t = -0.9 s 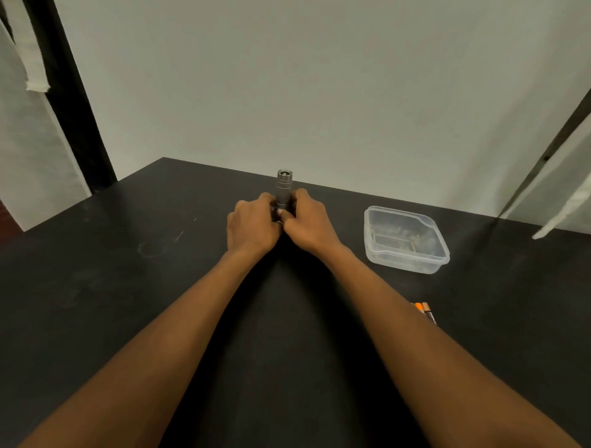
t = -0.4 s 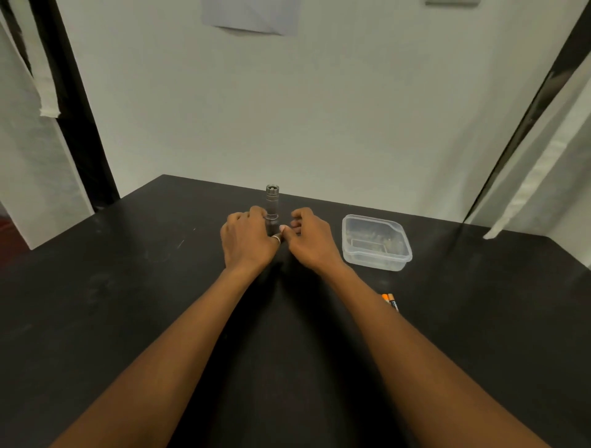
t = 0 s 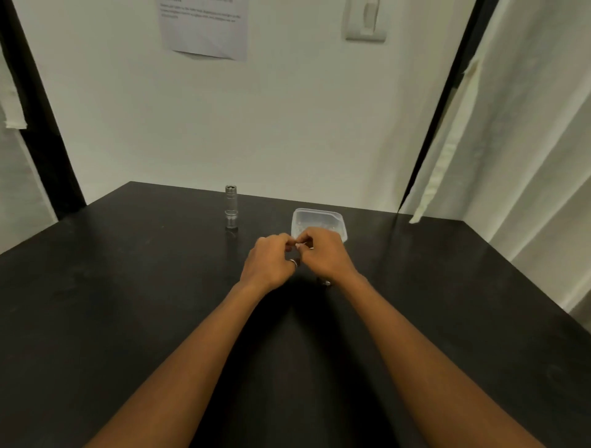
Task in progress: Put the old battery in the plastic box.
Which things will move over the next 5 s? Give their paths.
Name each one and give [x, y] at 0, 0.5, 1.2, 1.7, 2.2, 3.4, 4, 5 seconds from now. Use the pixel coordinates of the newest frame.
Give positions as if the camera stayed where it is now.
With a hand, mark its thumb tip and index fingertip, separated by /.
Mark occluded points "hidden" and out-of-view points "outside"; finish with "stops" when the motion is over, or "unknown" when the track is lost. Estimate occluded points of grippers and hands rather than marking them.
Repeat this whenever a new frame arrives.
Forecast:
black and orange battery: hidden [324, 276] [319, 275] [317, 269] [317, 222] stops
silver and orange battery: [328, 274] [328, 274] [329, 273] [328, 279] [335, 228] [316, 233] stops
black and orange battery: [339, 277] [339, 277] [339, 277] [339, 277] [339, 277] [339, 277] [339, 277] [315, 237]
left hand: [293, 263]/[295, 242] [321, 286]/[319, 257] [318, 284]/[322, 266] [310, 271]/[314, 261] [312, 222]/[314, 214] [294, 220]/[302, 217] [292, 223]/[297, 224] [292, 221]/[295, 214]
right hand: [303, 248]/[295, 247] [329, 288]/[320, 259] [319, 281]/[321, 263] [328, 279]/[326, 277] [335, 228]/[334, 228] [315, 231]/[312, 226] [342, 239]/[338, 236] [316, 234]/[308, 222]

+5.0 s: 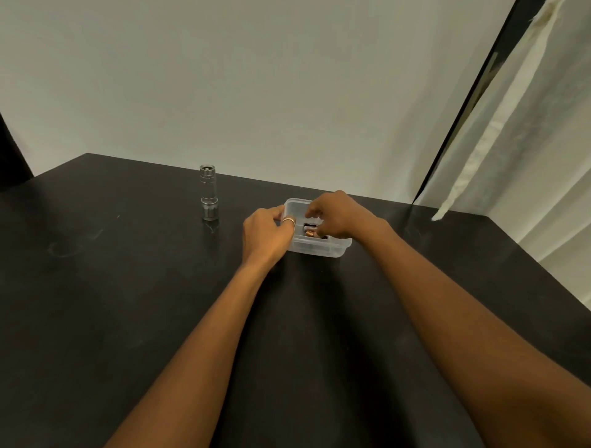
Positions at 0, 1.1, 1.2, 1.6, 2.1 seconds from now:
left hand: [287, 214]/[291, 205] [290, 211]/[282, 202] [288, 222]/[289, 216] [304, 221]/[303, 222] [307, 218]/[301, 214]
right hand: [317, 231]/[307, 215] [319, 215]/[323, 218] [313, 244]/[317, 239] [325, 249]/[321, 241] [325, 250]/[323, 236]

